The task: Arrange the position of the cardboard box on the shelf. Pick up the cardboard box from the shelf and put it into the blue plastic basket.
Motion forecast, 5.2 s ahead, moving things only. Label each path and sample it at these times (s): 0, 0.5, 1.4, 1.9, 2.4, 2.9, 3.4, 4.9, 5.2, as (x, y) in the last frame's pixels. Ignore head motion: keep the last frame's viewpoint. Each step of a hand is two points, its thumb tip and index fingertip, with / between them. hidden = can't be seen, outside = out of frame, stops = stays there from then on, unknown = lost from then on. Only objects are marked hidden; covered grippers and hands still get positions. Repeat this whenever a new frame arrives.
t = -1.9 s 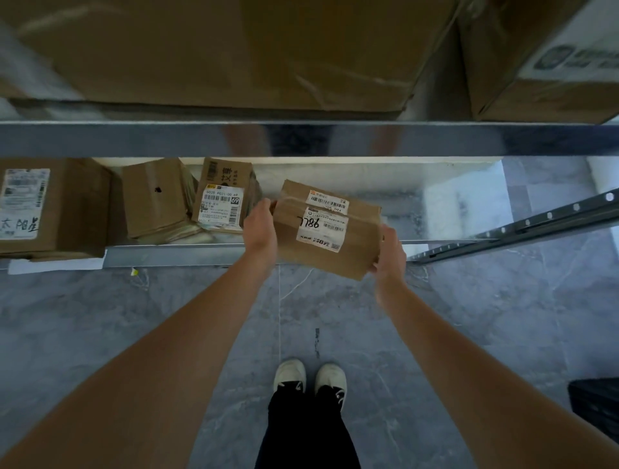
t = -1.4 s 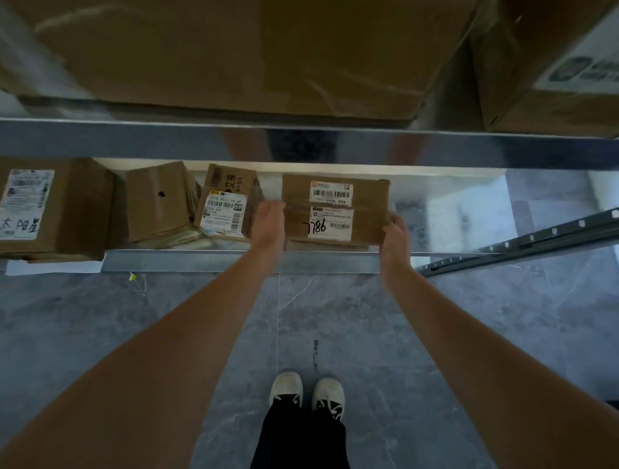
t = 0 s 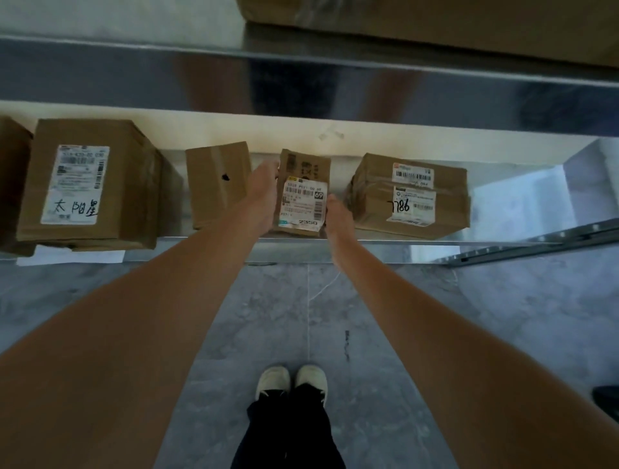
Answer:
small printed cardboard box with shipping label: (303, 193) (312, 183) (313, 193) stops
small square cardboard box with pink handwritten note: (220, 184) (220, 184) (220, 184) (224, 186) (217, 189) (213, 196) (221, 190) (427, 389) outside
left hand: (279, 173)/(288, 179) (274, 168)/(281, 175) (163, 178)/(171, 179) (180, 186)/(196, 193) (166, 177)/(198, 184) (167, 192)/(190, 200) (167, 183)/(203, 197) (384, 324)/(404, 344) outside
right hand: (329, 200)/(308, 209) (344, 182)/(322, 192) (273, 181)/(264, 197) (257, 189)/(256, 201) (255, 190)/(243, 195) (248, 200)/(236, 202) (250, 190)/(236, 201) (529, 457)/(469, 401) outside

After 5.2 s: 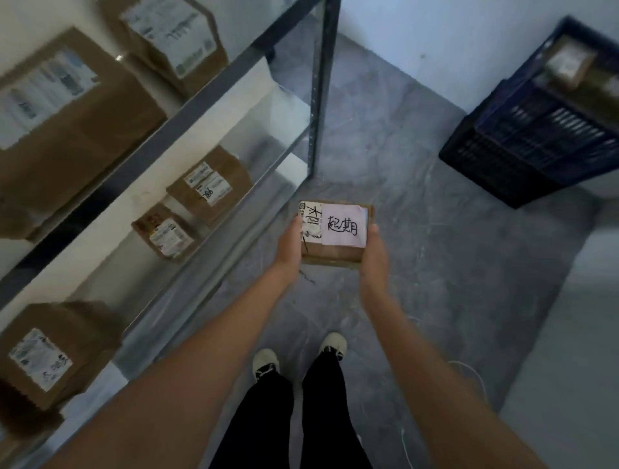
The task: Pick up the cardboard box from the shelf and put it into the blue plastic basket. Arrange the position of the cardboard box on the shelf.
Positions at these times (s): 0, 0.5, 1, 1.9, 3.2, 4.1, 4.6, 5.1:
small square cardboard box with pink handwritten note: (335, 233) (463, 196) (564, 156) outside outside hidden hidden hidden
left hand: (301, 215)/(316, 220) (439, 171)/(448, 180) (554, 129)/(561, 139) outside outside/(611, 62) outside (492, 116)/(440, 145) (370, 279)/(351, 296)
right hand: (369, 223)/(346, 228) (503, 196)/(472, 198) (590, 164)/(571, 168) outside outside outside/(593, 1) (500, 106)/(471, 114) (373, 240)/(354, 227)

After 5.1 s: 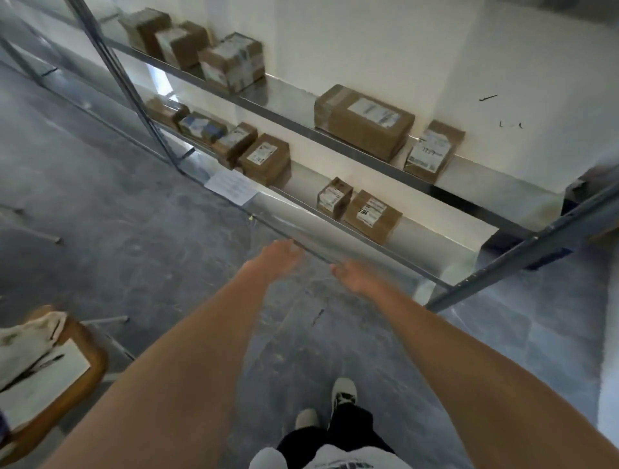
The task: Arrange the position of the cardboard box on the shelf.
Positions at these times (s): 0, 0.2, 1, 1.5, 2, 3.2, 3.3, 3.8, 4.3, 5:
large cardboard box with label marked 太阳星: (265, 159) (265, 159) (265, 159) (265, 159) (266, 157) (272, 165) stops
left hand: (302, 250)/(294, 255) (289, 223)/(284, 231) (231, 153)/(232, 160) (228, 143)/(231, 147) (246, 143)/(248, 150) (247, 147)/(254, 152) (250, 148)/(257, 155) (226, 121)/(231, 124) (224, 127)/(230, 137) (210, 132)/(218, 133)
right hand: (329, 265)/(340, 267) (312, 232)/(324, 239) (248, 168)/(254, 183) (234, 151)/(242, 161) (263, 156)/(274, 166) (266, 155)/(273, 162) (270, 155)/(276, 163) (253, 135)/(267, 137) (240, 129)/(241, 142) (225, 141)/(234, 141)

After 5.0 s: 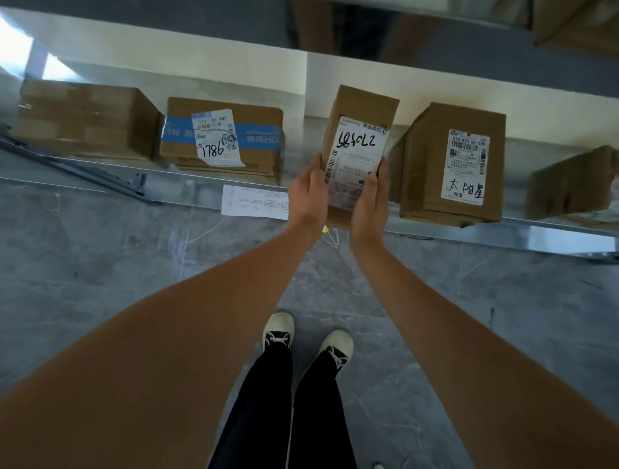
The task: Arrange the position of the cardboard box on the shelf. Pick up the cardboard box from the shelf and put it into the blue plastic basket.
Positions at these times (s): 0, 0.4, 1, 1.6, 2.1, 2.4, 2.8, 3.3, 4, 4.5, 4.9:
cardboard box with blue tape: (222, 137) (222, 137) (222, 137) (222, 137) (225, 137) (223, 139) (226, 145) (237, 143) stops
long taped cardboard box with white 超期 note: (87, 121) (87, 121) (87, 121) (87, 121) (87, 121) (87, 121) (87, 121) (87, 121) (107, 125) (128, 129) (111, 125)
left hand: (315, 167)/(335, 159) (321, 158)/(334, 167) (178, 178)/(191, 181) (138, 154)/(145, 153) (160, 128)/(179, 136) (146, 136)/(154, 143) (157, 136)/(156, 139) (61, 116)/(74, 116) outside (9, 106)/(30, 114) outside
right hand: (372, 178)/(380, 161) (386, 150)/(354, 158) (379, 177)/(360, 194) (277, 166)/(279, 175) (277, 134)/(263, 143) (287, 151)/(274, 146) (280, 144)/(267, 151) (248, 123)/(266, 129) (97, 107)/(131, 114) (129, 114)/(153, 124) (124, 106)/(119, 119)

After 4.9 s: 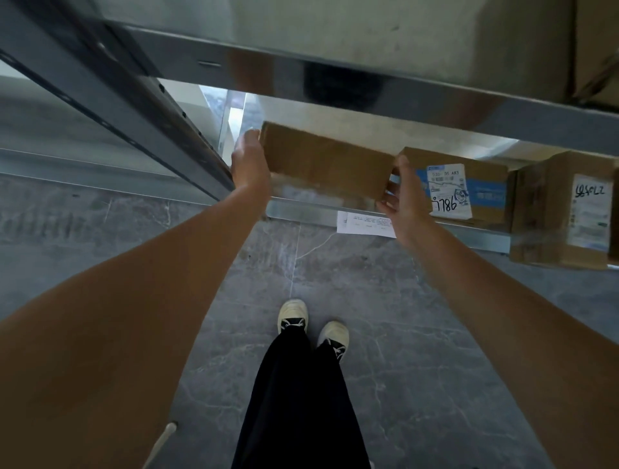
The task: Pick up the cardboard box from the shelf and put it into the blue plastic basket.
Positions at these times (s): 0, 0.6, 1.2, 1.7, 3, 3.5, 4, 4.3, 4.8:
long taped cardboard box with white 超期 note: (327, 166) (339, 171) (377, 214) (485, 276) outside outside outside outside outside
left hand: (249, 134)/(266, 139) (262, 143)/(289, 150) (299, 190)/(330, 204) (403, 254)/(442, 275) unknown
right hand: (393, 163)/(380, 173) (407, 166)/(391, 177) (455, 203)/(438, 200) outside/(597, 269) unknown

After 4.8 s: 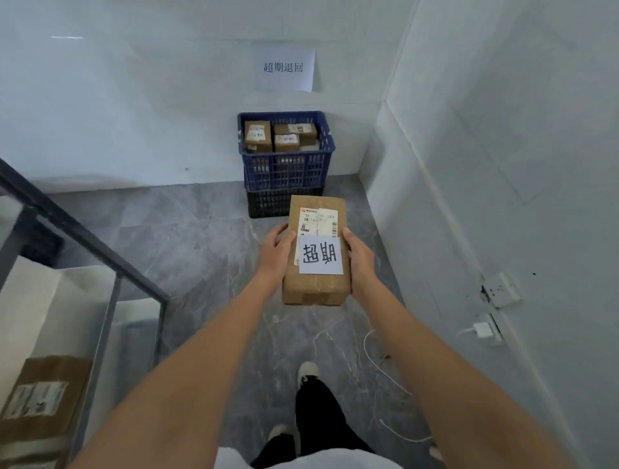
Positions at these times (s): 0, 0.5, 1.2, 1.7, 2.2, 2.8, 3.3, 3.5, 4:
long taped cardboard box with white 超期 note: (317, 250) (324, 180) (320, 119) (310, 98) (304, 82) (299, 102) (294, 117) (292, 121) (292, 123)
left hand: (291, 230)/(291, 223) (304, 165)/(302, 163) (307, 104)/(305, 107) (293, 77)/(298, 88) (278, 78)/(284, 82) (279, 95)/(282, 105) (277, 113)/(279, 119) (276, 121)/(276, 125) (275, 128)/(272, 128)
right hand: (341, 232)/(333, 239) (342, 164)/(337, 173) (334, 107)/(330, 117) (328, 80)/(327, 92) (322, 84)/(324, 88) (315, 107)/(315, 110) (311, 122)/(310, 124) (310, 126)/(308, 127) (308, 126)/(307, 127)

